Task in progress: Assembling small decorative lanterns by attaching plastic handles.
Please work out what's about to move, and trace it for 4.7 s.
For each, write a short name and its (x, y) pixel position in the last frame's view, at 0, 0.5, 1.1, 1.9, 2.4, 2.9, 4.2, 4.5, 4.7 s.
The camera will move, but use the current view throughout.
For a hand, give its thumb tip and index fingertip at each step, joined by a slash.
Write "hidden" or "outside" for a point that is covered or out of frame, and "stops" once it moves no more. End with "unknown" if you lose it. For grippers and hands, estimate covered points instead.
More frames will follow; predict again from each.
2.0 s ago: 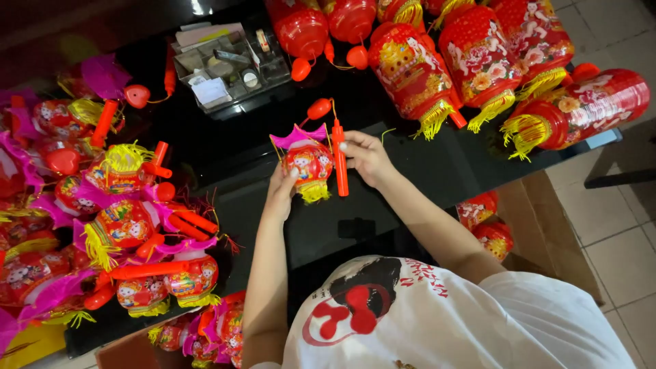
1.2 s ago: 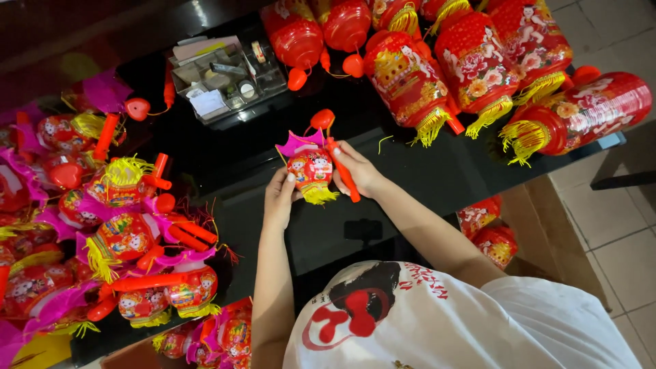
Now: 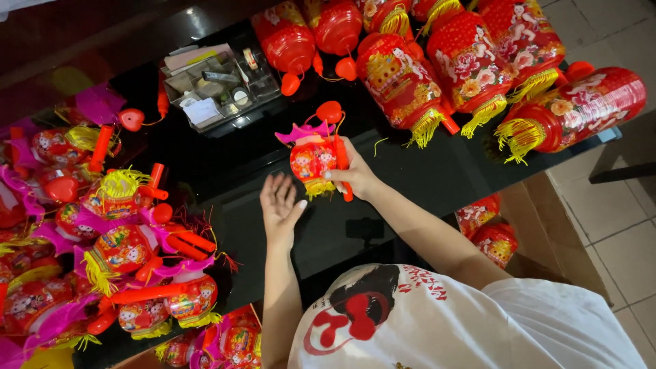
small red lantern with pink top: (313, 161) (305, 169) (305, 169) (302, 171) (305, 160) (297, 168) (263, 194) (220, 195) (220, 195)
red plastic handle tube: (343, 168) (338, 170) (342, 171) (340, 172) (347, 168) (340, 172) (327, 168) (322, 168) (320, 169)
left hand: (306, 203)/(270, 176) (332, 193)/(310, 168) (316, 205)/(314, 222) (330, 190)/(315, 171) (303, 203)/(307, 200) (304, 182)/(292, 157) (321, 175)/(318, 175) (298, 155)/(302, 140) (304, 160)/(305, 145)
right hand: (323, 175)/(326, 141) (318, 184)/(319, 145) (320, 181)/(323, 142) (319, 183)/(319, 140) (329, 169)/(328, 134) (323, 178)/(317, 146) (327, 162)/(319, 161) (325, 169)/(320, 168) (323, 170)/(317, 167)

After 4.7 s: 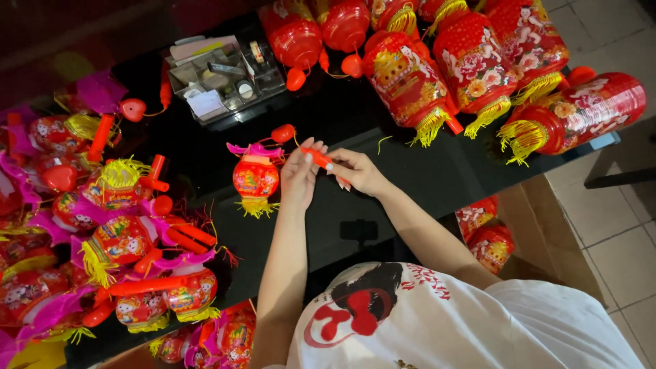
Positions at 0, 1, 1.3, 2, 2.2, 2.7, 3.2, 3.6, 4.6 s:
red plastic handle tube: (326, 164) (319, 155) (317, 156) (315, 157) (319, 155) (318, 156) (318, 157) (316, 161) (298, 202)
left hand: (311, 155)/(312, 140) (290, 156)/(285, 145) (288, 156)/(283, 146) (289, 155)/(284, 145) (288, 155)/(284, 145) (285, 154)/(281, 144) (285, 154)/(282, 144) (283, 154)/(280, 144) (273, 151)/(278, 145)
right hand: (330, 165)/(324, 162) (337, 155)/(335, 152) (340, 155)/(330, 151) (334, 157)/(330, 154) (331, 160)/(330, 149) (330, 162)/(327, 150) (329, 162)/(327, 151) (328, 168)/(325, 155) (309, 219)/(299, 216)

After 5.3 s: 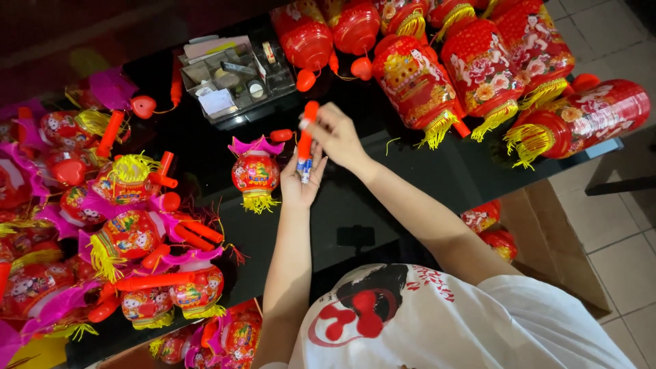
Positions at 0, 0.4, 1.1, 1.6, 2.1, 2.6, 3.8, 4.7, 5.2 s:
red plastic handle tube: (306, 130) (337, 137) (328, 157) (334, 135) (348, 148) (336, 176) (329, 163) stops
pair of blue and white batteries: (304, 169) (304, 163) (315, 157) (327, 144) (340, 130) stops
right hand: (304, 123)/(308, 124) (332, 137)/(331, 133) (318, 164)/(314, 149) (336, 142)/(340, 120) (335, 143)/(336, 127) (323, 174)/(324, 170) (330, 170)/(335, 161) (326, 170)/(329, 156) (323, 167)/(326, 153)

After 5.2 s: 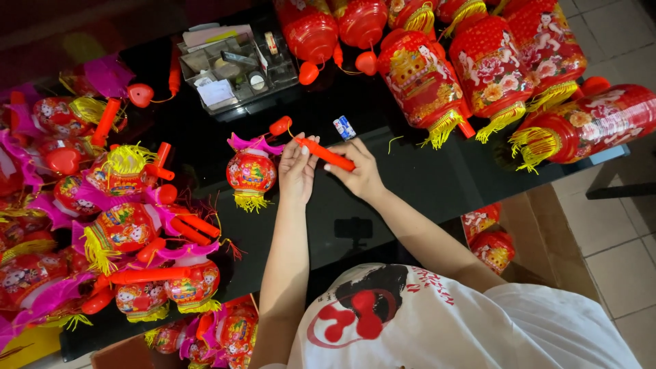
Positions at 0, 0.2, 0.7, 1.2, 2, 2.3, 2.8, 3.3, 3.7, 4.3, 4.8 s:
small red lantern with pink top: (251, 172) (251, 172) (251, 172) (251, 172) (251, 172) (251, 172) (251, 172) (289, 159) (297, 157) (303, 144) (299, 148)
red plastic handle tube: (329, 157) (328, 154) (327, 155) (328, 155) (331, 158) (330, 159) (333, 158) (342, 153) (342, 155) (353, 137) (334, 139)
left hand: (306, 149)/(302, 134) (308, 148)/(304, 133) (310, 150)/(307, 134) (313, 151)/(307, 136) (315, 155)/(310, 139) (316, 156)/(312, 138) (319, 156)/(313, 138) (308, 161)/(286, 143) (319, 164)/(278, 139) (299, 150)/(291, 139) (306, 158)/(288, 138)
right hand: (324, 164)/(329, 149) (332, 159)/(326, 154) (336, 151)/(334, 165) (330, 158)/(326, 155) (328, 166)/(327, 154) (335, 159)/(327, 164) (332, 166)/(330, 161) (340, 156)/(340, 146) (343, 154)/(339, 151) (359, 127)/(337, 113) (340, 130)/(327, 128)

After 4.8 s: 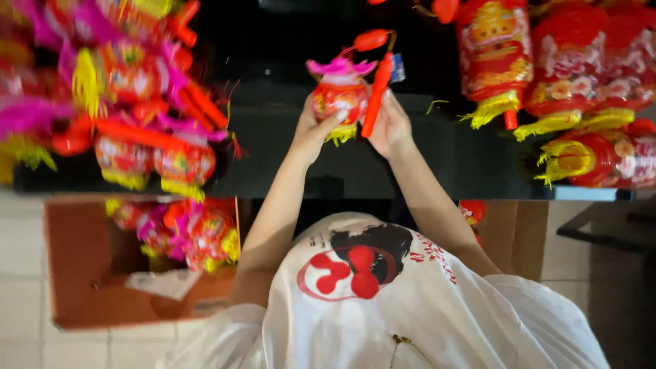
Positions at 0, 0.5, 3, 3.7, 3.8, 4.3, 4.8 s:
small red lantern with pink top: (340, 100) (366, 108) (181, 305) stops
red plastic handle tube: (376, 99) (405, 116) hidden hidden hidden hidden hidden
small red lantern with pink top and handle: hidden hidden hidden (359, 127) (366, 123) (363, 126) (386, 124)
left hand: (344, 113)/(328, 88) (368, 139)/(346, 81) unknown
right hand: (385, 90)/(371, 85) (420, 110)/(400, 92) (354, 121)/(335, 116) (383, 120)/(421, 49) (387, 103)/(420, 46) (362, 145)/(438, 69) (350, 156)/(418, 95)

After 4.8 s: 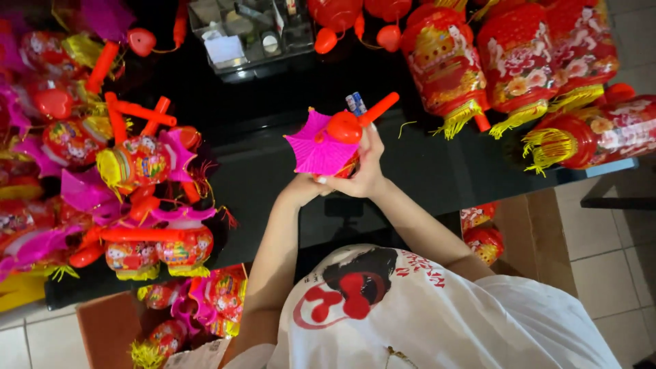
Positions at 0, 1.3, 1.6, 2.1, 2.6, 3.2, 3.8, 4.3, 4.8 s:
small red lantern with pink top and handle: (336, 156) (307, 154) (294, 150) (300, 143) stops
left hand: (337, 183)/(332, 171) (302, 164)/(298, 134) (281, 158)/(285, 128) (290, 155)/(284, 123) (293, 155)/(283, 124) (295, 156)/(287, 124) (298, 156)/(290, 124) (300, 154)/(289, 124) (304, 154)/(295, 123)
right hand: (320, 178)/(375, 116) (335, 132)/(338, 117) (340, 140)/(337, 133) (348, 123)/(331, 114) (346, 125)/(335, 122) (344, 126)/(334, 124) (342, 128)/(333, 124) (341, 128)/(332, 117) (343, 124)/(334, 129)

